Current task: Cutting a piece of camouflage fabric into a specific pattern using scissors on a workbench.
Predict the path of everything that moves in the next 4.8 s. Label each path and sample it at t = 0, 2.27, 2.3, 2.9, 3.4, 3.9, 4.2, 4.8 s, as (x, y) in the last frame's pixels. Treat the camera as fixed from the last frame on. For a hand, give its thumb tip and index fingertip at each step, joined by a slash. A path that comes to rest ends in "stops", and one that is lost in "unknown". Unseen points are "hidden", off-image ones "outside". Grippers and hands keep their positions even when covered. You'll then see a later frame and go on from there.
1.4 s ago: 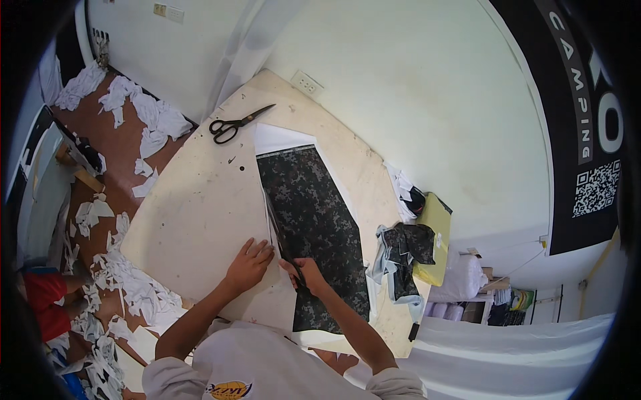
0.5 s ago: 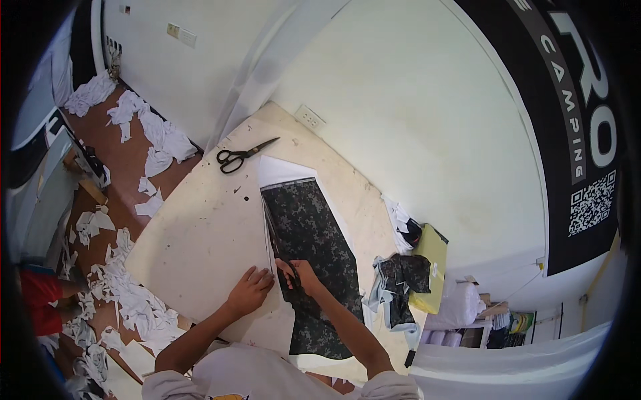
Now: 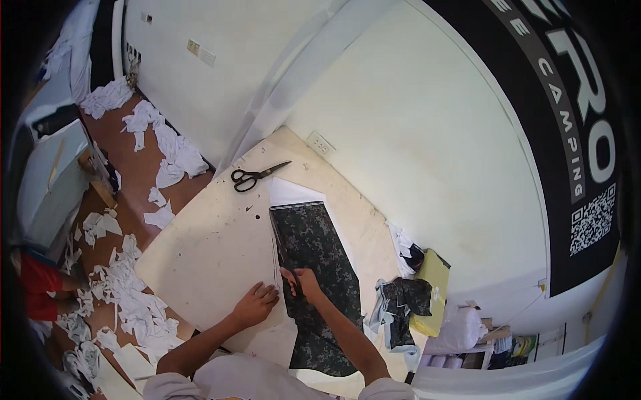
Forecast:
long black tailor's shears: (285, 262) (267, 372) (269, 372) (271, 362) (271, 361) (268, 373) (265, 361) (266, 355)
camouflage sleeve fabric panel: (319, 275) (319, 305) stops
left hand: (269, 306)/(276, 298) (243, 344)/(252, 335) (243, 345)/(253, 335) (241, 348)/(254, 340) (242, 348)/(255, 339) (240, 347)/(251, 339) stops
right hand: (284, 272)/(290, 284) (260, 393)/(264, 399) (260, 393)/(265, 399) (264, 382)/(270, 390) (264, 381)/(270, 388) (264, 392)/(268, 399) (257, 379)/(261, 388) (259, 372)/(261, 381)

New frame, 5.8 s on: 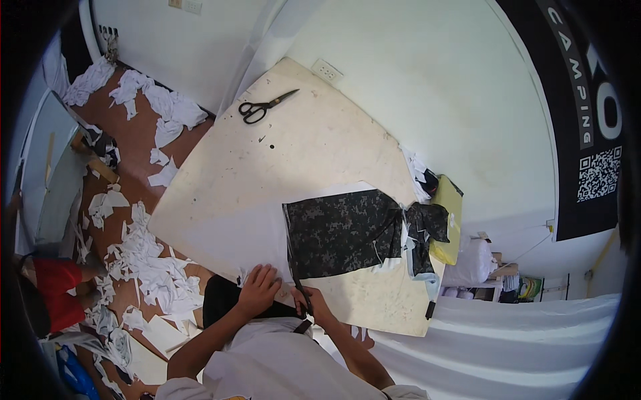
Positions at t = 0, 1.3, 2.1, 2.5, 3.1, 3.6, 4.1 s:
long black tailor's shears: (297, 282) (354, 269) (354, 286) (364, 196) (382, 155) (353, 220) (356, 319)
camouflage sleeve fabric panel: (342, 232) (345, 233) (329, 288) (321, 272) (324, 219) (338, 174) (354, 223)
left hand: (274, 290)/(278, 280) (309, 291)/(313, 271) (306, 256)/(321, 246) (305, 226)/(324, 197) (311, 159)/(326, 139) (316, 256)/(326, 235) (308, 312)/(323, 296)
right hand: (291, 289)/(295, 302) (331, 290)/(332, 292) (340, 306)/(348, 306) (355, 224)/(362, 226) (377, 182)/(384, 179) (346, 248)/(356, 245) (340, 339)/(346, 338)

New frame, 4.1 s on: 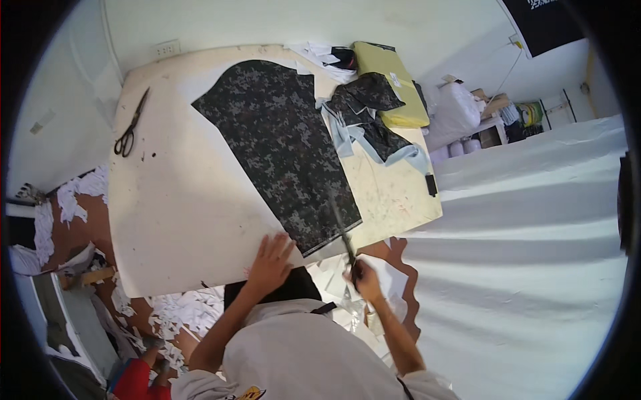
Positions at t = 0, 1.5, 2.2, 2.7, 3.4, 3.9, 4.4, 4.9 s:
long black tailor's shears: (348, 243) (330, 287) (315, 268) (303, 256) (290, 236) (282, 220) (269, 194) (254, 176)
left hand: (290, 266)/(292, 243) (287, 267)/(298, 257) (289, 265)/(297, 260) (288, 268)/(297, 263) (289, 275)/(298, 267) (294, 274)/(301, 267) (295, 275)/(305, 262) (300, 270)/(306, 260)
right hand: (342, 272)/(350, 267) (337, 312)/(342, 313) (319, 291)/(333, 298) (305, 274)/(317, 281) (288, 251)/(303, 262) (275, 231)/(293, 242) (263, 206)/(280, 219) (251, 187)/(269, 199)

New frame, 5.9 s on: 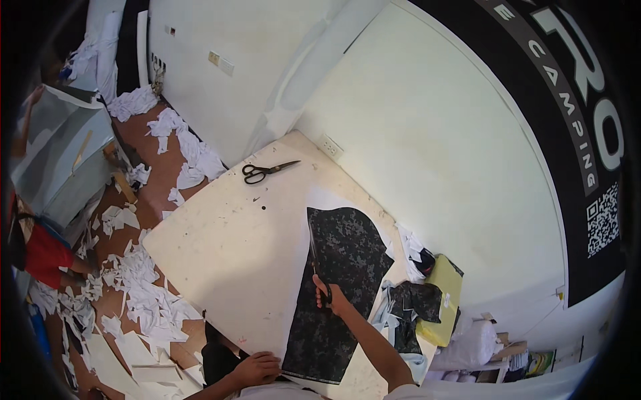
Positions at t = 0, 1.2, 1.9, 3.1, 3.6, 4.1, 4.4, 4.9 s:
long black tailor's shears: (319, 272) (313, 242) (352, 321) (286, 363) (248, 353) (243, 348) (242, 347) (243, 342)
camouflage sleeve fabric panel: (339, 285) (339, 285) (313, 279) (296, 266) stops
left hand: (277, 376)/(279, 373) (280, 375)/(280, 371) (284, 302)/(290, 282) (236, 299)/(246, 280) (224, 324)/(228, 304) (226, 324)/(230, 305) (226, 324)/(230, 308) (227, 324)/(231, 312)
right hand: (313, 277)/(319, 293) (309, 245)/(313, 260) (333, 340)/(341, 341) (283, 385)/(282, 391) (241, 378)/(250, 383) (232, 369)/(240, 378) (232, 368)/(241, 381) (232, 361)/(242, 374)

